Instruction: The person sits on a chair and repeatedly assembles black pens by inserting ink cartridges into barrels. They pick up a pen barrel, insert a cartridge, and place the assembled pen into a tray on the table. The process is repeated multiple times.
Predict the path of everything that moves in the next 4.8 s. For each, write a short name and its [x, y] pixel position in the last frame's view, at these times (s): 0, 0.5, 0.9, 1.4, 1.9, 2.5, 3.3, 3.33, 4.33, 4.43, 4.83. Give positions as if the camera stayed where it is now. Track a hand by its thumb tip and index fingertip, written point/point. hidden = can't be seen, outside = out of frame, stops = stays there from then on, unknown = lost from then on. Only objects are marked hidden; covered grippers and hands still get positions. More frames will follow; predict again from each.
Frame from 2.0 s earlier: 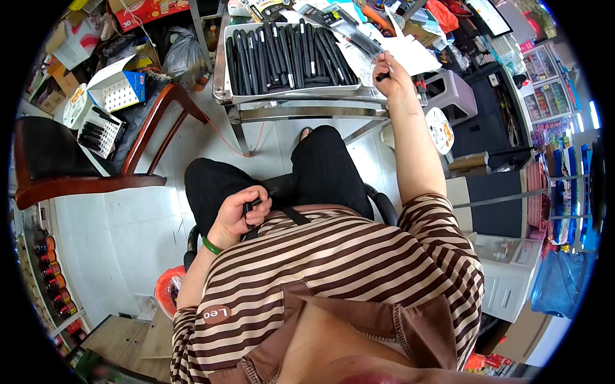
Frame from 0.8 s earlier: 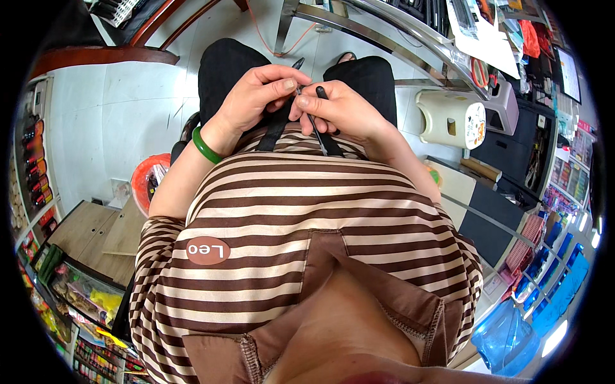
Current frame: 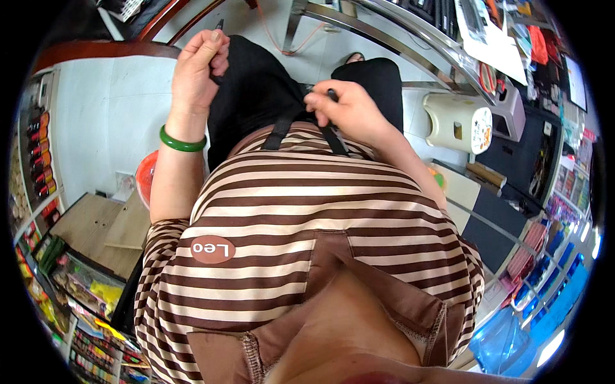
black pen barrel: [332, 96] [329, 92] [330, 109] [330, 113] [322, 106] [324, 102] [326, 109] [325, 109] [323, 96] [322, 96] [320, 78]
black pen tip section: [219, 28] [161, 85] [136, 119] [275, 80] [265, 69] [281, 81] [280, 78] [279, 78] [243, 64] stops
thin ink cartridge: [311, 99] [308, 89] [303, 108] [297, 103] [287, 95] [297, 102] [301, 106] [301, 106] [280, 76] stops
black pen cap: [216, 78] [166, 121] [143, 146] [253, 103] [253, 108] [265, 120] [267, 124] [267, 123] [252, 96] stops
left hand: [215, 36]/[221, 41] [151, 189]/[146, 192] [135, 120]/[134, 110] [248, 62]/[276, 58] [260, 71]/[266, 47] [282, 84]/[293, 72] [283, 81]/[291, 75] [282, 80]/[291, 75] [240, 61]/[246, 56] stops
right hand: [309, 99]/[312, 110] [306, 97]/[310, 104] [311, 118]/[308, 119] [308, 119]/[301, 115] [298, 112]/[295, 109] [297, 107]/[297, 106] [300, 116]/[298, 116] [300, 115]/[297, 116] [326, 70]/[310, 77] [332, 68]/[316, 77] [342, 72]/[327, 68]

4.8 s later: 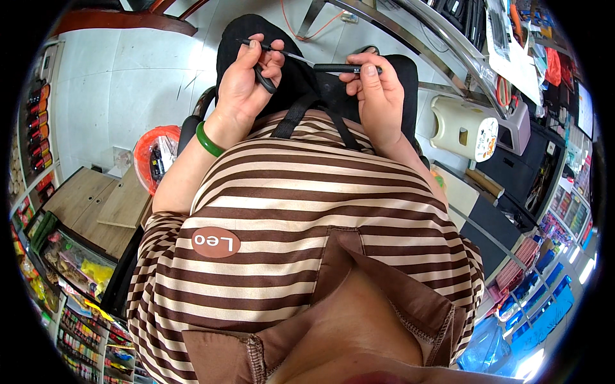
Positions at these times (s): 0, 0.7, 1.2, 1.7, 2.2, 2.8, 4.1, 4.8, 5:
black pen barrel: [344, 68] [326, 64] [319, 64] [309, 73] [306, 66] [305, 64] [302, 70] [313, 70] [343, 50]
black pen tip section: [259, 45] [273, 47] [273, 45] [274, 42] [274, 43] [272, 43] [274, 52] [288, 46] [321, 31]
black pen cap: [265, 80] [273, 92] [276, 95] [273, 96] [272, 95] [271, 95] [273, 95] [285, 87] [309, 77]
left hand: [255, 41]/[262, 37] [270, 46]/[279, 42] [277, 48]/[291, 40] [281, 49]/[297, 46] [282, 49]/[296, 45] [280, 49]/[295, 44] [281, 53]/[296, 53] [286, 45]/[299, 47] [315, 28]/[328, 30]
right hand: [369, 66]/[352, 59] [332, 77]/[329, 59] [333, 74]/[324, 61] [329, 75]/[313, 96] [329, 70]/[315, 82] [331, 70]/[321, 79] [314, 83]/[313, 82] [331, 73]/[317, 82] [368, 63]/[356, 59]

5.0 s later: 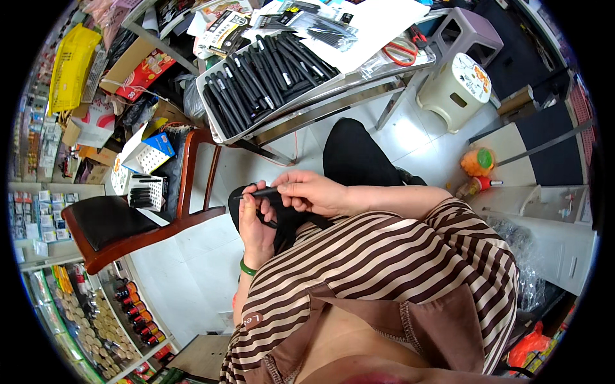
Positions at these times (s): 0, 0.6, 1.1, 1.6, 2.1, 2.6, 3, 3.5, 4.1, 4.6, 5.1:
black pen barrel: [267, 192] [383, 82] [439, 47] [455, 51] [428, 48] [394, 41] [399, 40] [395, 40] [398, 42] [402, 42] [395, 42]
black pen tip section: [246, 196] [332, 91] [409, 44] [426, 47] [400, 46] [379, 50] [383, 53] [380, 52] [380, 53] [385, 53] [377, 53]
left hand: [245, 195]/[253, 187] [333, 101]/[331, 85] [342, 94]/[342, 70] [378, 81]/[376, 55] [371, 85]/[369, 60] [371, 84]/[370, 63] stops
right hand: [282, 187]/[276, 190] [389, 72]/[380, 80] [416, 38]/[418, 41] [434, 41]/[432, 46] [406, 41]/[399, 44] [374, 49]/[379, 51] [380, 50]/[384, 50] [379, 51]/[382, 50] [380, 53]/[382, 51] [384, 52]/[386, 52] [376, 53]/[379, 52]

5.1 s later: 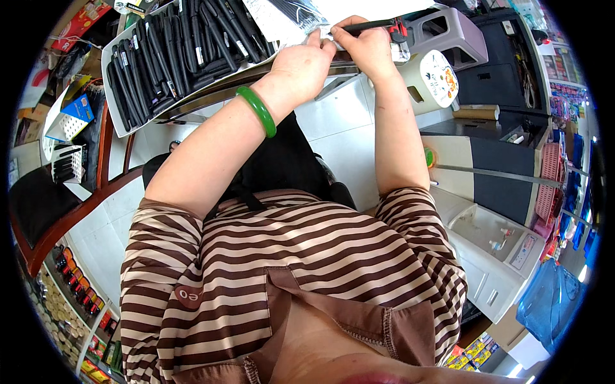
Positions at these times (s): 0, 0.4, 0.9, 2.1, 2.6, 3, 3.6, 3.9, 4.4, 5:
black pen barrel: [366, 25] [370, 26] [370, 29] [252, 145] [230, 166] [225, 176] [213, 204] [202, 200] [111, 201] [71, 173]
black pen tip section: [336, 32] [339, 32] [340, 36] [225, 186] hidden hidden hidden hidden hidden hidden
black pen cap: hidden hidden hidden hidden hidden [212, 198] [200, 211] [192, 213] hidden hidden
left hand: [316, 66]/[324, 46] [317, 66]/[322, 50] [317, 65]/[324, 49] [201, 136]/[273, 115] [199, 155]/[233, 137] [195, 163]/[221, 178] [200, 177]/[213, 189] [190, 194]/[201, 202] [110, 213]/[110, 205] [67, 181]/[67, 181]
right hand: [335, 32]/[340, 31] [338, 34]/[342, 32] [341, 34]/[344, 33] [235, 162]/[242, 163] [215, 191]/[219, 188] [211, 195]/[210, 188] [199, 197]/[215, 196] [198, 173]/[211, 185] [212, 166]/[215, 158] [239, 153]/[239, 146]

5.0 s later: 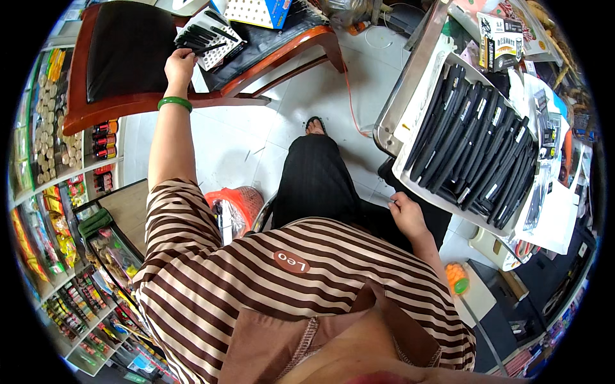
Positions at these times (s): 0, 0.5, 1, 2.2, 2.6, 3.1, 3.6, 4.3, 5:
black pen barrel: [204, 50] [210, 40] [219, 31] hidden hidden hidden hidden hidden hidden
black pen: hidden hidden hidden hidden hidden [501, 203] [497, 229] [385, 244] [396, 240]
left hand: [192, 54]/[191, 52] [198, 43]/[199, 41] [209, 28]/[207, 24] [313, 149]/[315, 134] [340, 184]/[325, 181] [334, 220]/[316, 220] [335, 218]/[331, 210] [367, 251]/[369, 252] [378, 250]/[381, 249]
right hand: [392, 205]/[395, 199] [394, 203]/[397, 194] [396, 203]/[399, 198] [389, 199]/[390, 194] [393, 214]/[394, 209] [496, 207]/[500, 203] [473, 241]/[472, 230] [370, 252]/[373, 250] [387, 244]/[390, 244]

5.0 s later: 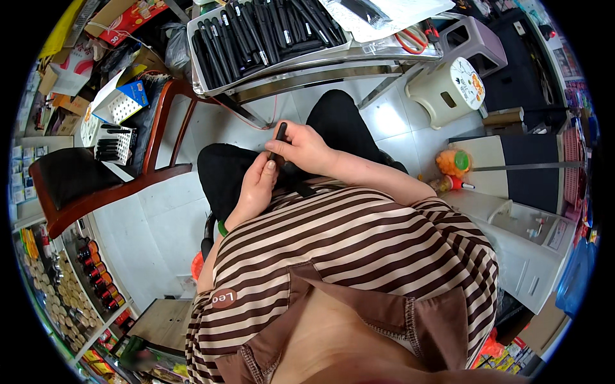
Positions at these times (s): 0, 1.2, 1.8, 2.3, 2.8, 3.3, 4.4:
black pen: [279, 140] [294, 131] [433, 72] [430, 54] [401, 34] [408, 37] [361, 90]
left hand: [274, 159]/[283, 160] [288, 160]/[293, 161] [360, 94]/[372, 69] [368, 70]/[373, 47] [368, 66]/[374, 47] [369, 64]/[374, 48] [355, 97]/[358, 76]
right hand: [269, 146]/[278, 146] [278, 147]/[287, 146] [428, 60]/[417, 64] [418, 44]/[412, 48] [385, 33]/[390, 37] [388, 35]/[393, 38] [368, 80]/[364, 85]

